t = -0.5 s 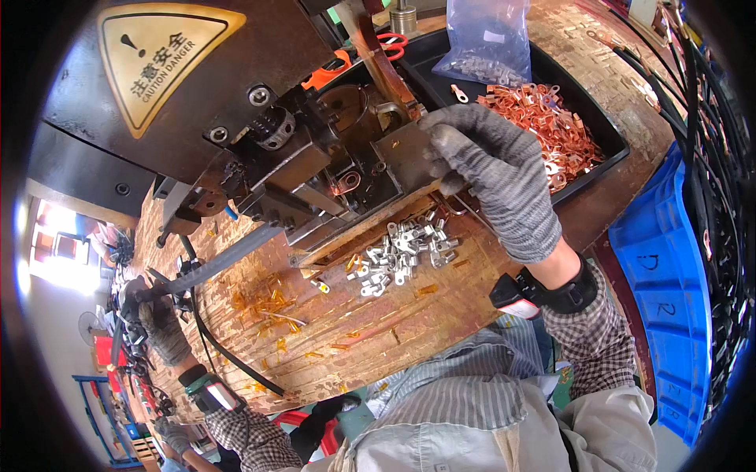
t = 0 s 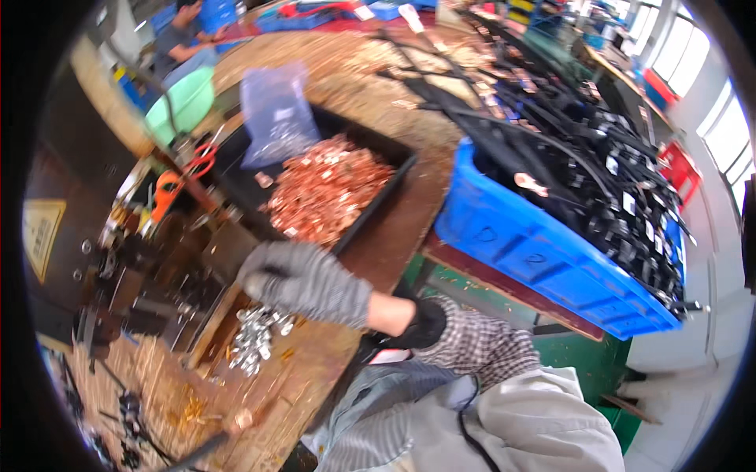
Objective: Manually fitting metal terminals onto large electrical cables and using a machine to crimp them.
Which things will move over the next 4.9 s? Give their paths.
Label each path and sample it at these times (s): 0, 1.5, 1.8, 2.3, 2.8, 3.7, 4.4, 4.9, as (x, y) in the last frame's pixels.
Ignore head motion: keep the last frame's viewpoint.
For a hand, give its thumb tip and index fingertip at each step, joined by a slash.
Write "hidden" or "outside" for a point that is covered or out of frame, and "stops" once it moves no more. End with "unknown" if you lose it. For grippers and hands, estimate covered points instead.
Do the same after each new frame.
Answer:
black sleeved cable assembly with a bulky clamp: (195, 454) (214, 444) (205, 422) (199, 411) (194, 411) (197, 412) stops
silver ring terminal: hidden hidden hidden hidden hidden (251, 358) (257, 367) (262, 369)
left hand: (133, 327)/(130, 310) (237, 467)/(208, 425) (273, 411)/(248, 386) (248, 377)/(240, 365) (245, 372)/(232, 358) (246, 372)/(239, 360) (267, 379)/(246, 358) (268, 383)/(265, 369)
right hand: (250, 284)/(248, 283) (269, 430)/(261, 423) (276, 411)/(269, 401) (310, 319)/(303, 311) (289, 345)/(278, 338) (261, 356)/(258, 347) stops

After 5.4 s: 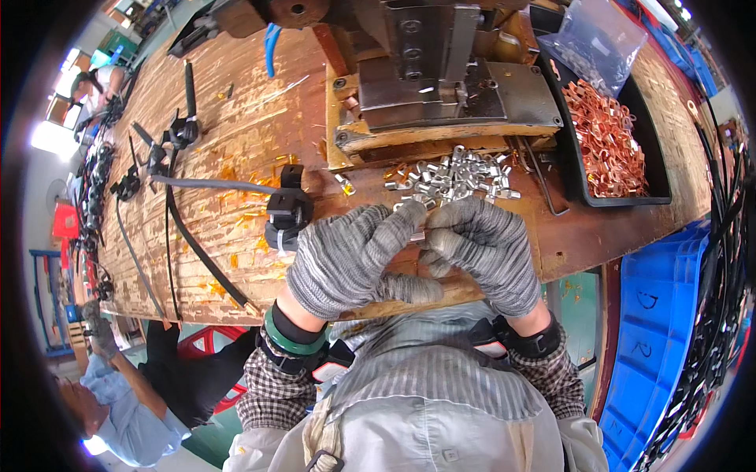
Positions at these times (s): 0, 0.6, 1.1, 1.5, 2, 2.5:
black sleeved cable assembly with a bulky clamp: (288, 215) (286, 211) (249, 194) (266, 157) (277, 163) (258, 174)
silver ring terminal: (418, 235) (421, 221) (449, 138) (443, 98) (451, 80) (415, 92)
left hand: (419, 300)/(414, 209) (303, 237)/(276, 210) (257, 206)/(218, 173) (265, 156)/(244, 141) (263, 162)/(251, 148) (261, 165)/(247, 151)
right hand: (439, 240)/(430, 225) (441, 220)/(437, 208) (487, 142)/(470, 128) (482, 99)/(470, 89) (473, 81)/(470, 71) (503, 74)/(498, 68)

